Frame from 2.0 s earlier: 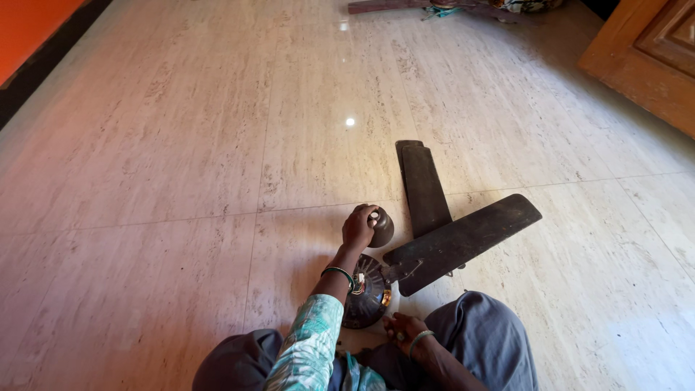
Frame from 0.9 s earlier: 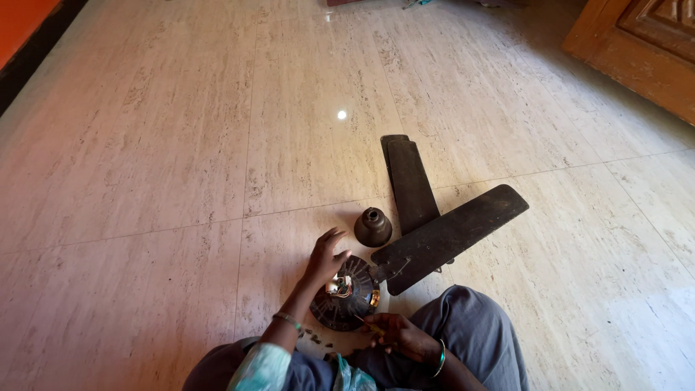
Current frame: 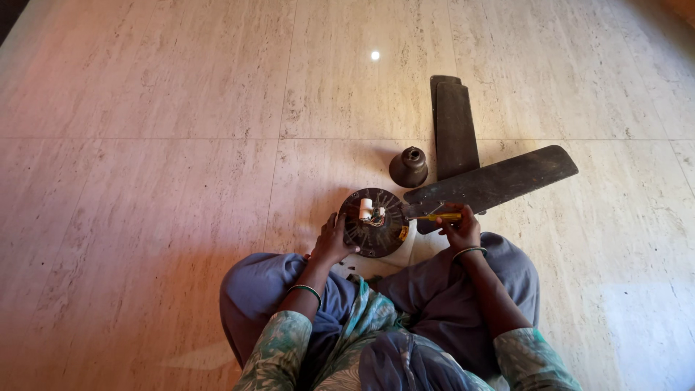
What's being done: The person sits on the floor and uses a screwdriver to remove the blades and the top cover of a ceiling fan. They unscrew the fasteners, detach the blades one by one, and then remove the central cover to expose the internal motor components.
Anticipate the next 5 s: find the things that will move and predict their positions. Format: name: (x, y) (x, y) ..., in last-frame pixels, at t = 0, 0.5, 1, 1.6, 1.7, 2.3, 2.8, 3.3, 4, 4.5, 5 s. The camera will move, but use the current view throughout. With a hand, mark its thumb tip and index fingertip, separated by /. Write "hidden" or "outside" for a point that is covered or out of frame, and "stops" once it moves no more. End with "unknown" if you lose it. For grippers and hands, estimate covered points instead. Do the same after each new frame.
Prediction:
yellow-handled screwdriver: (440, 217) (433, 210) (438, 207) (423, 210) (425, 205) (414, 215) (420, 213) (421, 212) stops
left hand: (357, 250)/(342, 213) (359, 236)/(336, 210) (365, 244)/(345, 214) (363, 247)/(341, 211) (363, 247)/(341, 211) (347, 234)/(346, 211) stops
right hand: (438, 218)/(447, 205) (434, 211)/(448, 193) (441, 207)/(458, 191) (427, 209)/(436, 194) (434, 203)/(445, 189) (418, 210)/(427, 201) (423, 210)/(434, 198) (423, 207)/(436, 192) (431, 203)/(445, 191) (426, 208)/(439, 194) (431, 206)/(432, 190)

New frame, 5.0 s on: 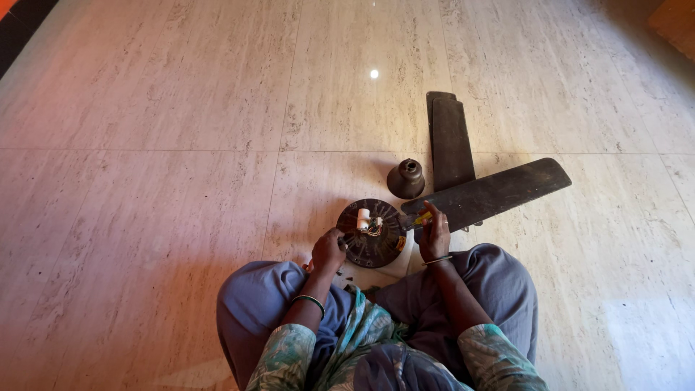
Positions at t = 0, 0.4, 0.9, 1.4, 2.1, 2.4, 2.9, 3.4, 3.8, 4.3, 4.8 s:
yellow-handled screwdriver: (419, 220) (415, 221) (415, 220) (414, 221) (413, 220) (413, 219) (406, 219) (401, 222) (405, 217) (404, 219) (408, 221)
right hand: (425, 217)/(427, 202) (422, 218)/(419, 203) (423, 218)/(418, 204) (420, 218)/(416, 205) (419, 218)/(417, 204) (418, 219)/(415, 204) (404, 217)/(404, 201) (399, 221)/(398, 205) (406, 217)/(404, 205) (407, 219)/(403, 208) (410, 219)/(408, 213)

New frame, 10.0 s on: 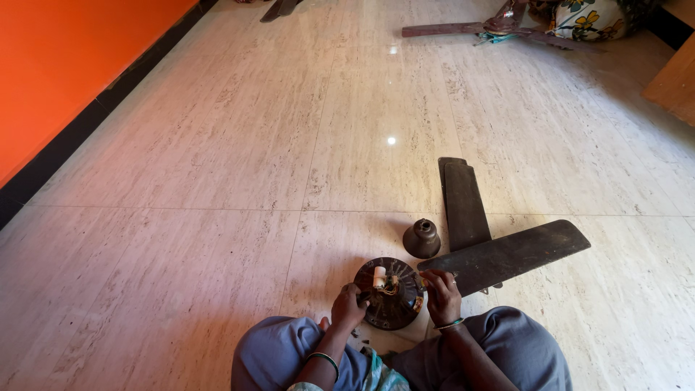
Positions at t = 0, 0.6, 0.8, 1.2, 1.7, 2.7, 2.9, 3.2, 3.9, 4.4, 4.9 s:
right hand: (426, 280)/(423, 272) (427, 279)/(429, 271) stops

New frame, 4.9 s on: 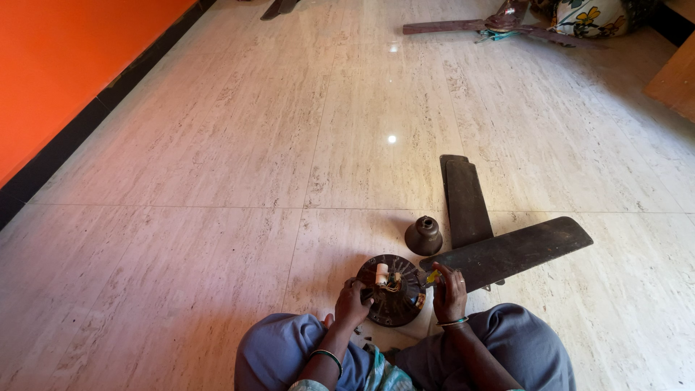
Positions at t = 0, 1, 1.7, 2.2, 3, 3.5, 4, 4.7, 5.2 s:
yellow-handled screwdriver: (431, 277) (429, 279) (430, 278) (430, 278) (429, 279) (428, 280) (480, 279) (436, 280) (428, 282)
right hand: (437, 275)/(435, 264) (430, 277)/(431, 267) (431, 277)/(432, 269) (436, 275)/(432, 265) (428, 278)/(430, 271) (428, 279)/(427, 269) (498, 271)/(503, 266) (430, 278)/(431, 270) (421, 286)/(416, 277)

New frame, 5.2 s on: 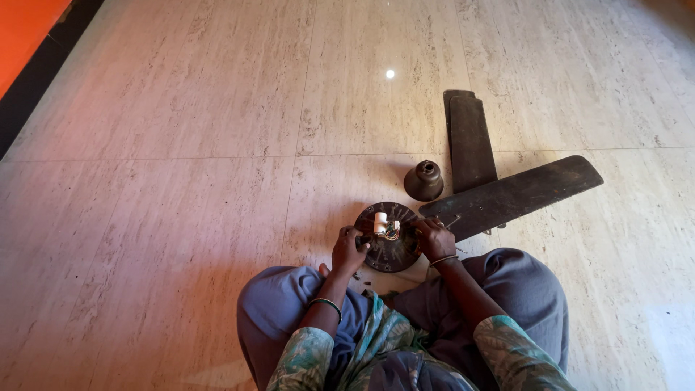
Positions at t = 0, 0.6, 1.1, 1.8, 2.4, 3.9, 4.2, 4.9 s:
yellow-handled screwdriver: (428, 229) (428, 247) (474, 210) (437, 219) (436, 220) (433, 221) stops
left hand: (367, 245)/(359, 234) (389, 257)/(392, 271) (355, 270)/(356, 266) (357, 269)/(358, 266) (357, 265)/(359, 264) (366, 263)/(354, 249) stops
right hand: (420, 233)/(415, 224) (412, 240)/(415, 234) (464, 206)/(466, 197) (436, 220)/(440, 210) (436, 221)/(438, 208) (437, 225)/(434, 206) (436, 224)/(435, 207) (428, 222)/(428, 205)

